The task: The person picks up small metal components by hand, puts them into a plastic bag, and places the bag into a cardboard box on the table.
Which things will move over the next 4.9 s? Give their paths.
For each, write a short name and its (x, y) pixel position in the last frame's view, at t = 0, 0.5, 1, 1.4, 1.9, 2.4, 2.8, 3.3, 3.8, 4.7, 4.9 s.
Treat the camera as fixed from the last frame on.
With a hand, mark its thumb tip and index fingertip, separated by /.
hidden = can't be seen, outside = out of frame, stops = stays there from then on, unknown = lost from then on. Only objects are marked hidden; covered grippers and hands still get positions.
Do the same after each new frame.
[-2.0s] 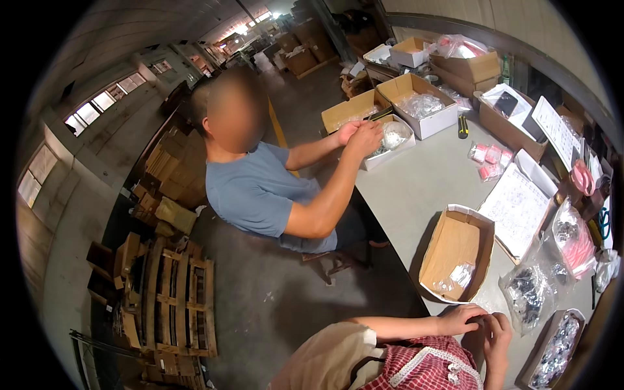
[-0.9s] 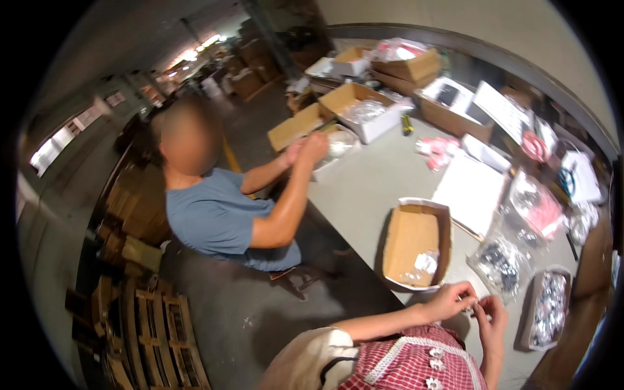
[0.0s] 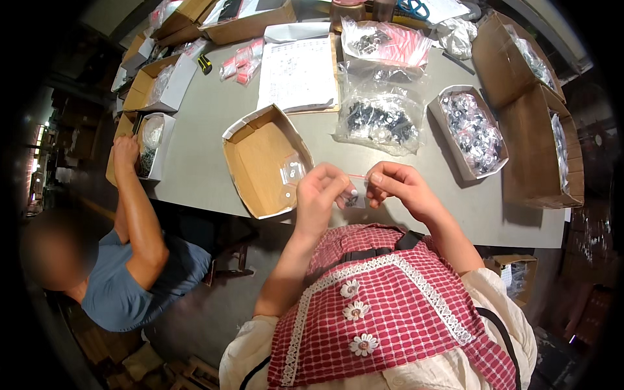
small clear zip bag of parts: (355, 192) (391, 156) hidden hidden hidden hidden hidden hidden hidden hidden hidden
small clear zip bag of parts: (288, 196) (287, 197) (287, 197) (295, 193) (312, 184) (340, 196) (349, 194) (358, 192) (367, 190) stops
left hand: (344, 176)/(346, 182) (296, 161)/(298, 162) (286, 189)/(274, 193) (290, 188)/(283, 189) (317, 179)/(308, 172) (339, 190)/(339, 182) (361, 189)/(353, 194) (370, 195)/(363, 200) (374, 201)/(370, 173) (376, 192)/(374, 176) (378, 193)/(378, 181)
right hand: (372, 179)/(371, 187) (396, 170)/(393, 169) (384, 167)/(377, 163) (343, 181)/(342, 184) (328, 178)/(324, 167) (360, 190)/(360, 190) (365, 200)/(375, 200) (380, 190)/(388, 198) (380, 178)/(390, 188) (381, 193)/(380, 183) (380, 195)/(381, 186)

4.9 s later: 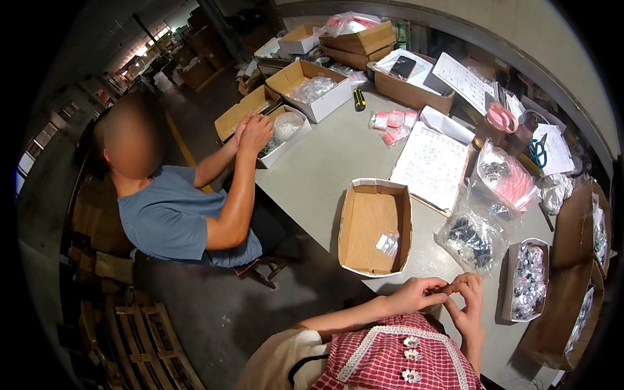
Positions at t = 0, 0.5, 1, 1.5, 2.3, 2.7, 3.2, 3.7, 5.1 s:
left hand: (444, 298)/(448, 289) (439, 286)/(444, 284) (441, 286)/(443, 283) (440, 287)/(439, 283) (446, 291)/(450, 285) (447, 294)/(450, 288) (436, 279)/(438, 274) (434, 293)/(436, 286) (439, 294)/(424, 290)
right hand: (445, 300)/(450, 294) (451, 291)/(456, 287) (454, 293)/(456, 292) (452, 293)/(455, 291) (448, 291)/(454, 289) (447, 293)/(454, 293) (456, 292)/(458, 290) (444, 303)/(441, 294) (441, 291)/(449, 270)

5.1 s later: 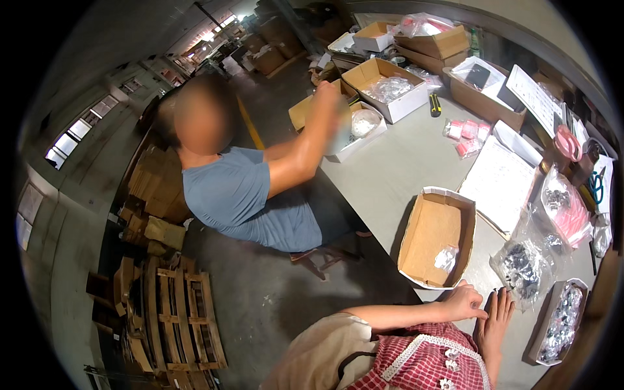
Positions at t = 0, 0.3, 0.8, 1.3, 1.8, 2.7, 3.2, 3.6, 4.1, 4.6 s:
small clear zip bag of parts: hidden hidden (470, 308) (475, 313) (473, 312) (475, 313) (475, 314) (485, 313) (479, 321) (488, 309)
left hand: (483, 317)/(471, 310) (481, 315)/(473, 307) (478, 319)/(470, 314) (475, 325)/(479, 319) (480, 327)/(471, 321) (477, 333)/(478, 321) (482, 329)/(482, 318) (486, 309)/(486, 306) (484, 313)/(481, 312) (491, 297)/(489, 300)
right hand: (485, 315)/(498, 295) (491, 319)/(496, 305) (498, 315)/(500, 308) (485, 318)/(489, 308) (491, 319)/(498, 312) (483, 320)/(483, 311) (482, 320)/(487, 310) (490, 317)/(496, 312) (485, 320)/(484, 323) (503, 310)/(497, 313)

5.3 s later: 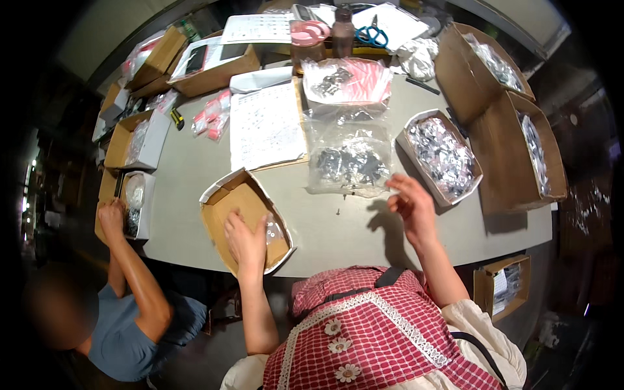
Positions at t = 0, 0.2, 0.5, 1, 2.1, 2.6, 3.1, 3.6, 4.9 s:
small clear zip bag of parts: (273, 230) (269, 225) (258, 229) (269, 210) (344, 233) (347, 240) (350, 236) (345, 233) hidden
left hand: (263, 218)/(243, 213) (262, 226)/(257, 229) (251, 226)/(255, 226) (261, 232)/(251, 220) (342, 236)/(334, 243) (339, 245)/(333, 246) (343, 247)/(332, 221) (351, 244)/(344, 226) (340, 237)/(328, 242)
right hand: (402, 188)/(394, 179) (358, 222)/(352, 220) (337, 218)/(329, 213) (276, 205)/(278, 205) (346, 239)/(355, 243) (350, 237)/(360, 242) (351, 224)/(362, 231) (359, 238)/(357, 229) (363, 218)/(351, 209)

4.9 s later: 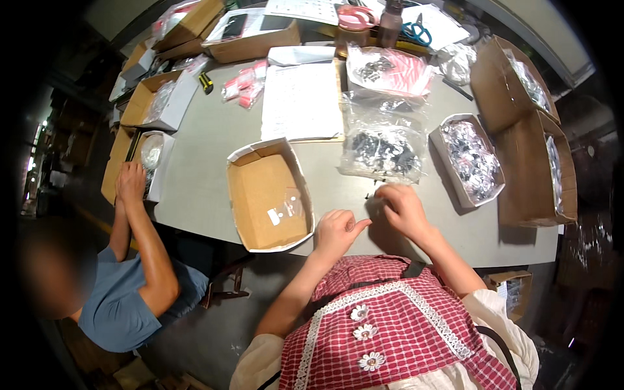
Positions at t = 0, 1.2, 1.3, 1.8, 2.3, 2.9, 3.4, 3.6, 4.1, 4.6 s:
small black screw: (375, 182) (375, 182) (375, 182) (375, 182) (375, 182) (367, 196) (359, 209) hidden hidden hidden
left hand: (362, 223)/(350, 227) (365, 221)/(353, 226) (368, 222)/(356, 225) (371, 217)/(359, 218) (363, 216)/(360, 214) (368, 215)/(358, 219) (363, 216)/(357, 216) (366, 216)/(357, 219) (372, 231)/(362, 223) (376, 217)/(369, 211)
right hand: (389, 207)/(379, 196) (391, 215)/(387, 204) (391, 215)/(387, 204) (388, 206)/(384, 196) (363, 216)/(355, 209) (372, 203)/(368, 197) (370, 216)/(363, 208) (376, 220)/(381, 216) (370, 235)/(357, 225) (377, 215)/(380, 208)

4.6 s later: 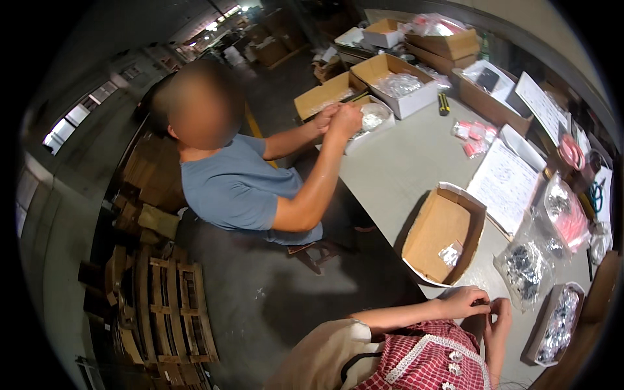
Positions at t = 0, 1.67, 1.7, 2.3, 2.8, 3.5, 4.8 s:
small clear zip bag of parts: (450, 253) (450, 253) (450, 253) (441, 250) (460, 274) (479, 306) hidden
left hand: (486, 311)/(485, 303) (492, 289)/(490, 291) (491, 289)/(490, 291) (442, 250)/(434, 241) (458, 261)/(458, 266) (482, 299)/(482, 295) (481, 317)/(484, 308)
right hand: (487, 310)/(493, 308) (484, 320)/(485, 312) (484, 320)/(485, 312) (536, 328)/(536, 322) (473, 283)/(472, 270) (484, 308)/(484, 309) (493, 316)/(493, 324)

